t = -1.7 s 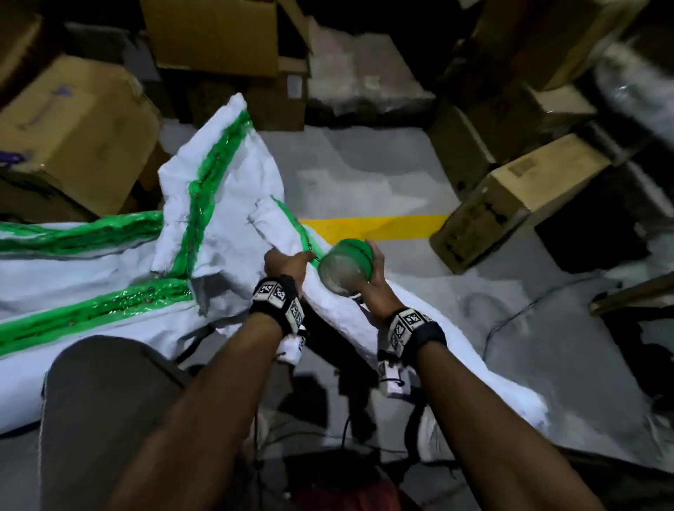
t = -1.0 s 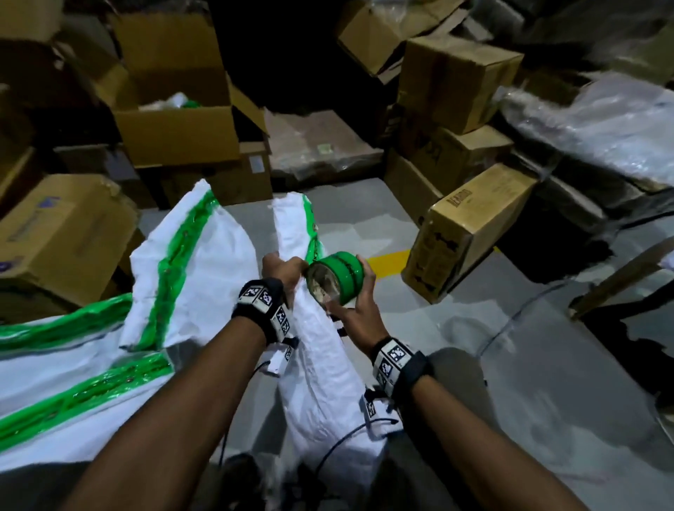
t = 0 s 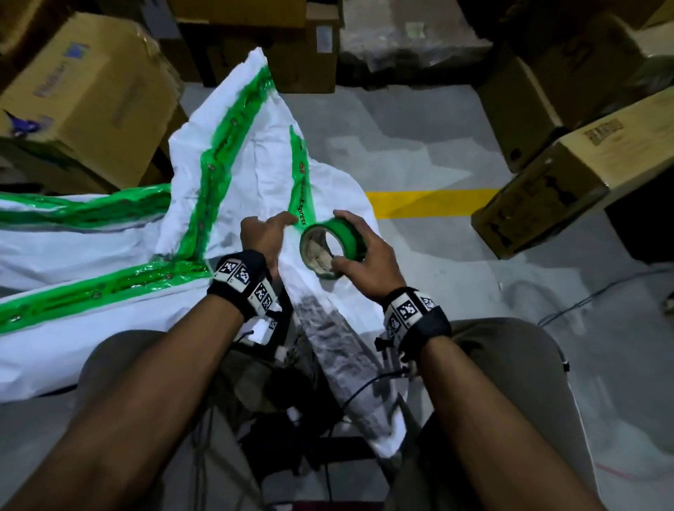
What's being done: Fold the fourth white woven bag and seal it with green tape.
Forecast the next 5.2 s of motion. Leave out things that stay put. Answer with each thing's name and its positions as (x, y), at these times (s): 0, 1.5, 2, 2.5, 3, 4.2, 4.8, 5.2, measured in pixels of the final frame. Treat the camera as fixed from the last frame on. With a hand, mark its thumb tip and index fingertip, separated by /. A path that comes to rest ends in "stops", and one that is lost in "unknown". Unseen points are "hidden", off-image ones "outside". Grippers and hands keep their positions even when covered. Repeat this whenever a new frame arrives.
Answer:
white woven bag: (326, 290) (330, 318) (321, 306) (312, 293) (318, 300) (309, 275) (316, 271) (312, 285)
green tape roll: (332, 247) (325, 277) (325, 265) (317, 240) (325, 254) (318, 323) (354, 365) (332, 365)
left hand: (299, 214)/(274, 227) (307, 242)/(303, 258) (287, 221)/(270, 239) (267, 232)/(277, 238) (273, 233)/(278, 246) (297, 294)/(280, 307) (292, 276)/(273, 284) (326, 326)/(325, 338)
right hand: (334, 263)/(336, 216) (321, 278)/(323, 239) (309, 299)/(355, 255) (322, 297)/(338, 311) (312, 279)/(352, 223) (314, 326)/(325, 292) (354, 359)/(319, 320) (322, 362)/(317, 327)

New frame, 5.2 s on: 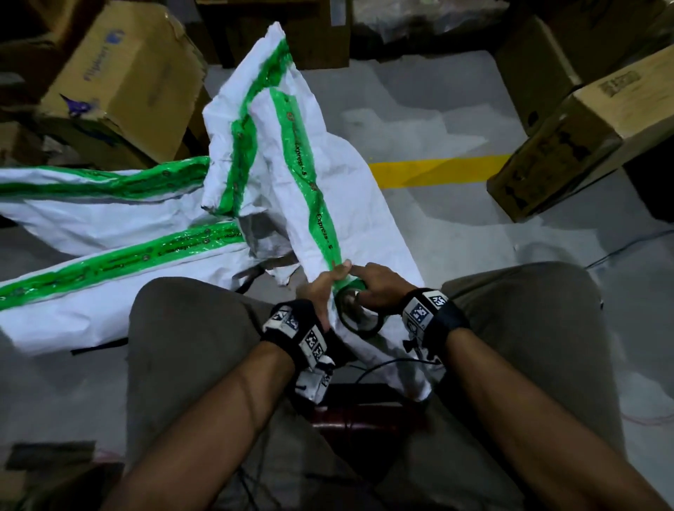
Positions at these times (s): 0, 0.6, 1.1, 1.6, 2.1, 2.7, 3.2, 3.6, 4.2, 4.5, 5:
white woven bag: (337, 232) (373, 182) (369, 176) (355, 208) (342, 206) (361, 215) (354, 216) (350, 223) (357, 223) (362, 224) (375, 208)
green tape roll: (356, 306) (401, 228) (386, 228) (341, 283) (347, 269) (352, 316) (360, 292) (356, 372) (341, 334) (334, 377) (371, 356)
left hand: (351, 266)/(350, 279) (398, 198)/(378, 197) (370, 146)/(354, 142) (349, 234)/(346, 247) (323, 246)/(317, 258) (354, 268)/(350, 261) (343, 262)/(322, 253) (341, 259)/(333, 261) (346, 281)/(338, 261) (354, 279)/(350, 270) (378, 320)/(396, 270)
right hand: (349, 295)/(342, 271) (387, 243)/(425, 198) (397, 213)/(384, 192) (339, 263)/(331, 247) (345, 283)/(350, 244) (345, 304)/(339, 265) (360, 311)/(370, 264) (336, 358)/(345, 293) (335, 341)/(354, 286) (316, 357)/(358, 286) (363, 282)/(393, 289)

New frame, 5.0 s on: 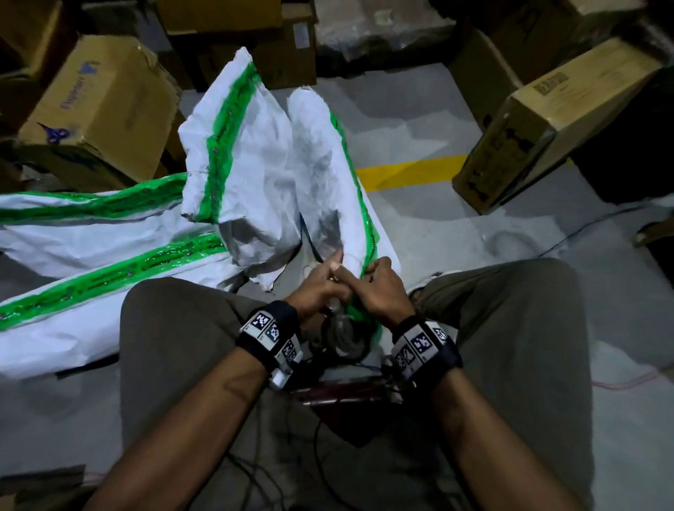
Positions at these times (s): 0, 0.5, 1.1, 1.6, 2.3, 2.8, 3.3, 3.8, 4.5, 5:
white woven bag: (339, 200) (340, 196) (336, 196) (337, 203) (328, 192) (333, 204) (333, 205) (345, 200) (325, 195) (311, 202)
green tape roll: (348, 333) (359, 299) (352, 307) (317, 264) (319, 255) (322, 248) (304, 222) (331, 229) (293, 254) (285, 243)
left hand: (350, 299)/(364, 254) (381, 322)/(353, 281) (353, 295)/(351, 290) (311, 246)/(313, 255) (307, 235)/(305, 246) (315, 227)/(295, 248) (305, 217)/(287, 237) (365, 262)/(310, 242) (321, 269)/(292, 277) (325, 267)/(278, 267)
right hand: (334, 266)/(364, 273) (365, 249)/(377, 261) (370, 282)/(384, 266) (385, 293)/(387, 240) (335, 266)/(369, 240) (352, 290)/(367, 269) (342, 289)/(350, 275) (323, 318)/(335, 265) (301, 196)/(328, 210) (297, 203)/(295, 199)

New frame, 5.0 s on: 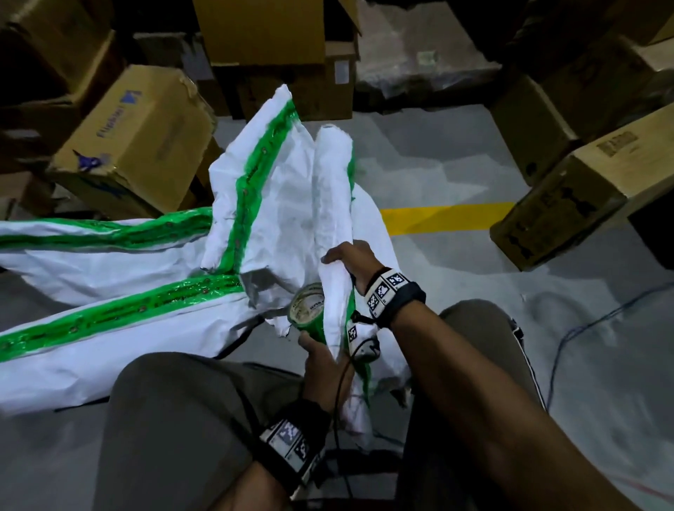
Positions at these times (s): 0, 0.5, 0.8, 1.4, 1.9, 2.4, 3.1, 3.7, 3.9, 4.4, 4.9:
white woven bag: (342, 263) (351, 269) (376, 252) (482, 315) (444, 359) (450, 364) (434, 368) (442, 353) (437, 339) (444, 325) (432, 319)
green tape roll: (310, 310) (317, 321) (322, 329) (404, 240) (396, 302) (403, 307) (410, 317) (405, 328) (430, 309) (428, 366) (421, 362)
left hand: (353, 343)/(299, 333) (363, 358)/(336, 329) (364, 355)/(350, 308) (358, 309)/(401, 277) (344, 326)/(368, 305) (358, 336)/(371, 331) (319, 328)/(291, 294) (360, 318)/(350, 320) (373, 279)/(359, 283) (351, 257)/(362, 271) (390, 281)/(386, 302)
right hand: (327, 264)/(325, 257) (344, 258)/(341, 247) (377, 254)/(375, 239) (503, 302)/(499, 303) (419, 407)/(441, 345) (428, 400)/(425, 333) (427, 335)/(417, 300) (412, 343)/(405, 285) (435, 327)/(418, 279) (427, 366)/(408, 319) (416, 364)/(398, 327)

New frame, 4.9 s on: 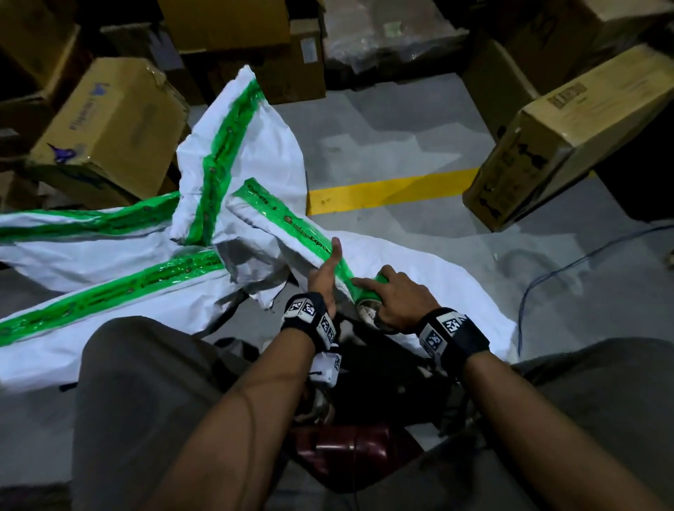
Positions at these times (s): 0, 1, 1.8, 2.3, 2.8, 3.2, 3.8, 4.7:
white woven bag: (384, 269) (362, 281) (362, 303) (357, 316) (340, 318) (340, 290) (349, 291) (383, 201)
green tape roll: (373, 306) (349, 327) (375, 300) (337, 284) (339, 289) (359, 325) (360, 329) (402, 237)
left hand: (340, 235)/(345, 259) (345, 275)/(345, 288) (353, 285)/(362, 285) (316, 252)/(324, 261) (302, 264)/(288, 279) (292, 258)/(284, 275) (340, 282)/(351, 282) (400, 143)/(417, 169)
right hand: (370, 309)/(355, 279) (346, 324)/(333, 299) (363, 299)/(359, 273) (333, 304)/(345, 252) (345, 307)/(350, 259) (362, 321)/(342, 284) (353, 331)/(342, 284) (396, 249)/(400, 188)

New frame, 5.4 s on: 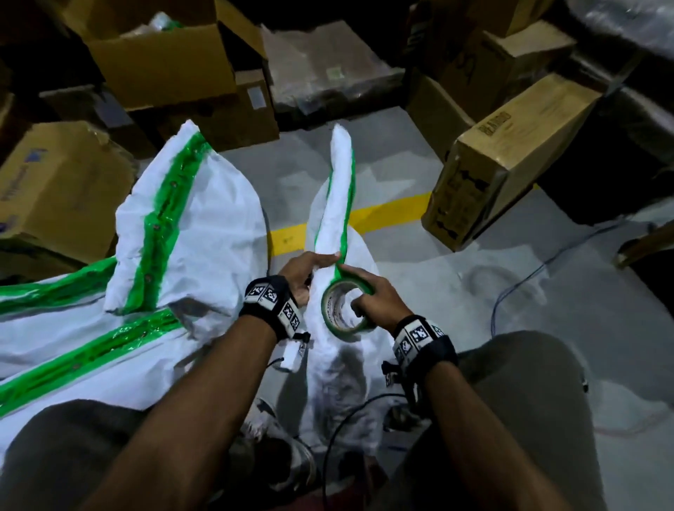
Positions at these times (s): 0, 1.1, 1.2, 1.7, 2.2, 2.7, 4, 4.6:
white woven bag: (339, 269) (325, 315) (324, 310) (327, 311) (325, 292) (322, 290) (328, 259) (319, 269)
green tape roll: (349, 307) (344, 317) (345, 318) (334, 320) (349, 372) (344, 365) (345, 342) (329, 337)
left hand: (347, 258)/(350, 269) (329, 282)/(335, 300) (330, 282)/(335, 303) (333, 281)/(309, 287) (320, 257)/(301, 266) (341, 306)/(326, 314) (331, 266)/(340, 265) (323, 288)/(314, 289)
right hand: (360, 308)/(337, 269) (351, 321)/(345, 294) (352, 325)/(345, 295) (338, 326)/(341, 291) (346, 349)/(321, 301) (337, 346)/(323, 304) (343, 327)/(331, 269) (334, 348)/(330, 308)

